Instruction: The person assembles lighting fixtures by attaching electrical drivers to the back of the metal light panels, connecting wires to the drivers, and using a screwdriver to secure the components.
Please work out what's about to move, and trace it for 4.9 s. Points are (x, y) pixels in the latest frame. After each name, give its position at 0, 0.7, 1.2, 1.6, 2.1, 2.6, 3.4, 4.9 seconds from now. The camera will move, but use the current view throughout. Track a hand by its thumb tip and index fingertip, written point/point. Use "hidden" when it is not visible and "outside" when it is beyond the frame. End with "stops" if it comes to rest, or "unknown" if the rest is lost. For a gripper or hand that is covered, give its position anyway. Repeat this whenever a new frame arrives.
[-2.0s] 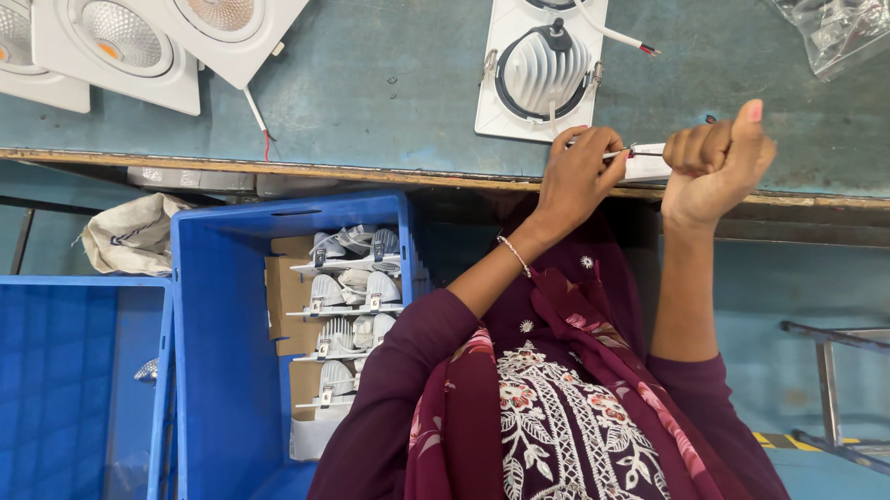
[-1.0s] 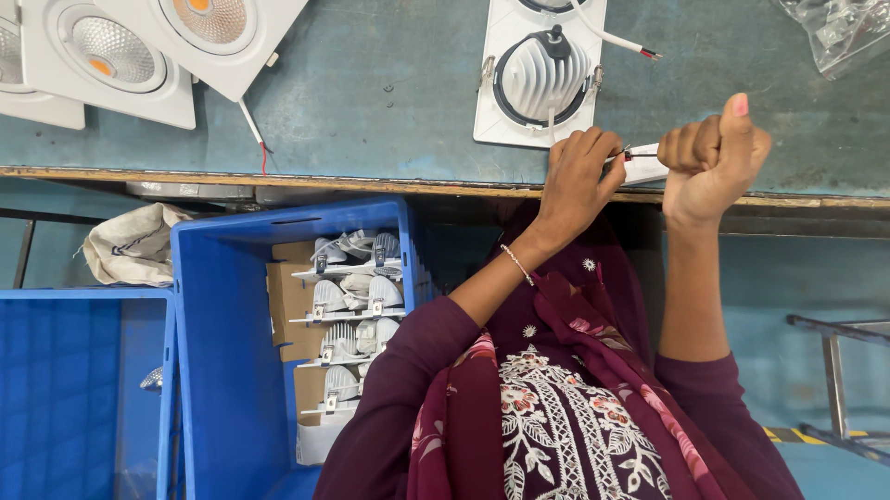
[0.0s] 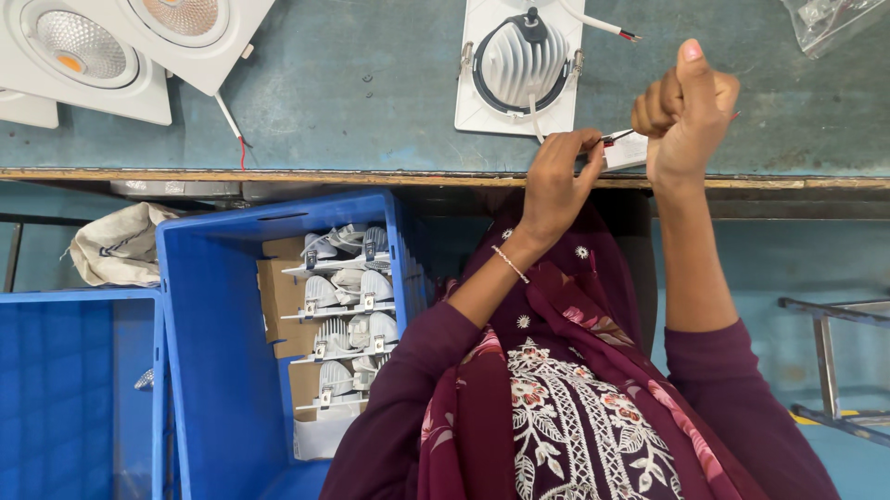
red-handled screwdriver: (637, 129) (642, 130) (642, 131) (646, 132) (648, 132) (792, 120) hidden (869, 52)
white LED driver box: (629, 153) (629, 153) (629, 153) (629, 153) (629, 153) (629, 153) (629, 153) (657, 136)
left hand: (600, 150)/(596, 137) (603, 150)/(601, 139) (605, 147)/(601, 139) (601, 148)/(593, 142) (599, 132)/(591, 129) (607, 140)/(614, 125) (596, 137)/(597, 138) (604, 131)/(602, 125)
right hand: (701, 48)/(691, 120) (696, 47)/(689, 117) (699, 51)/(690, 121) (714, 53)/(701, 123) (719, 53)/(705, 123) (888, 60)/(839, 123) (800, 35)/(837, 6) (630, 141)/(635, 111)

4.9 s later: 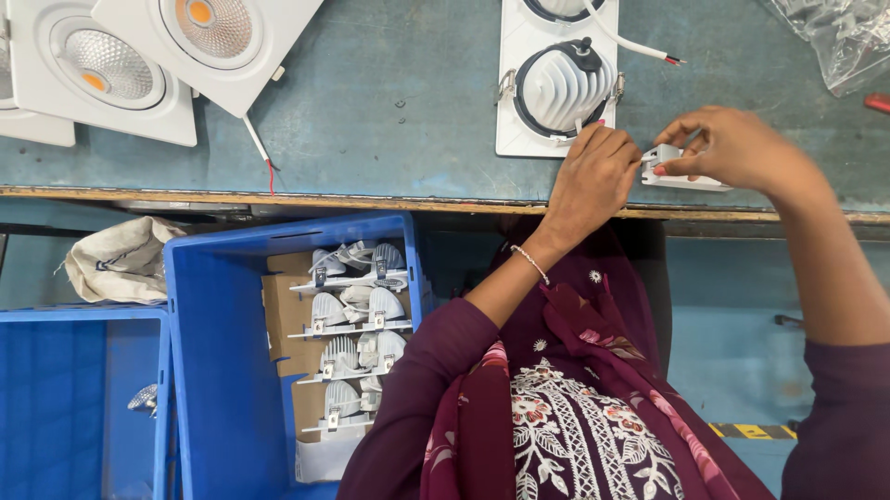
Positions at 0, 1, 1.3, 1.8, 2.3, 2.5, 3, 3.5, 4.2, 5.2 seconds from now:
white LED driver box: (688, 172) (689, 172) (702, 176) (700, 185) (711, 186) (712, 183) (792, 91) (623, 6) (546, 142) (550, 108)
white twin downlight panel: (560, 36) (560, 36) (560, 36) (560, 36) (560, 36) (560, 36) (560, 36) (564, 71) (533, 124) (552, 107)
small grey terminal cover: (667, 154) (659, 162) (663, 162) (666, 168) (670, 168) (670, 165) (705, 111) (615, 55) (543, 170) (545, 142)
left hand: (636, 166)/(635, 160) (639, 168)/(638, 163) (649, 168)/(644, 149) (650, 180)/(652, 153) (653, 179)/(655, 155) (646, 171)/(651, 153) (691, 147)/(688, 90) (600, 97)/(576, 51) (507, 170)/(496, 112) (633, 146)/(642, 122)
right hand: (660, 175)/(663, 145) (661, 170)/(661, 150) (662, 171)/(662, 147) (653, 185)/(662, 154) (657, 183)/(667, 156) (656, 180)/(667, 152) (718, 117)/(764, 74) (607, 42)/(629, 5) (551, 154)/(546, 149) (647, 134)/(648, 123)

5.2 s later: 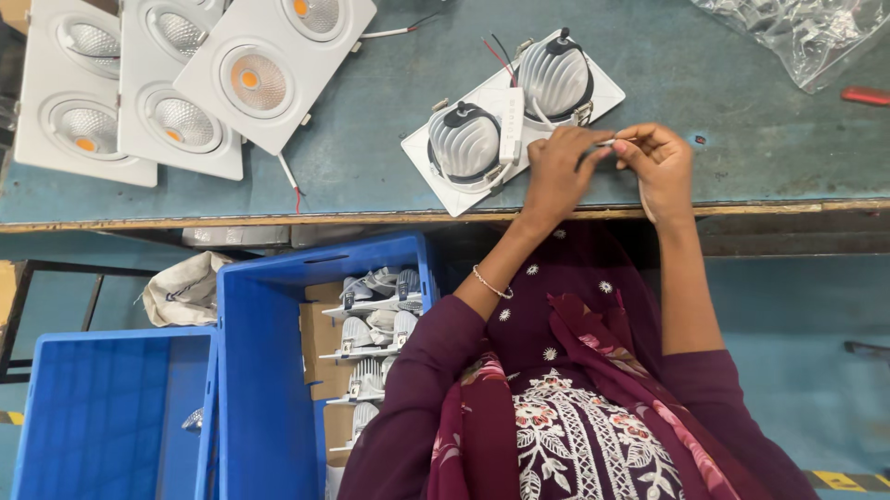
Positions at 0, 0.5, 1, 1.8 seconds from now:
left hand: (604, 154)/(608, 133) (601, 152)/(594, 146) (596, 148)/(592, 144) (587, 148)/(582, 143)
right hand: (617, 144)/(618, 135) (615, 148)/(618, 138) (611, 154)/(615, 151) outside

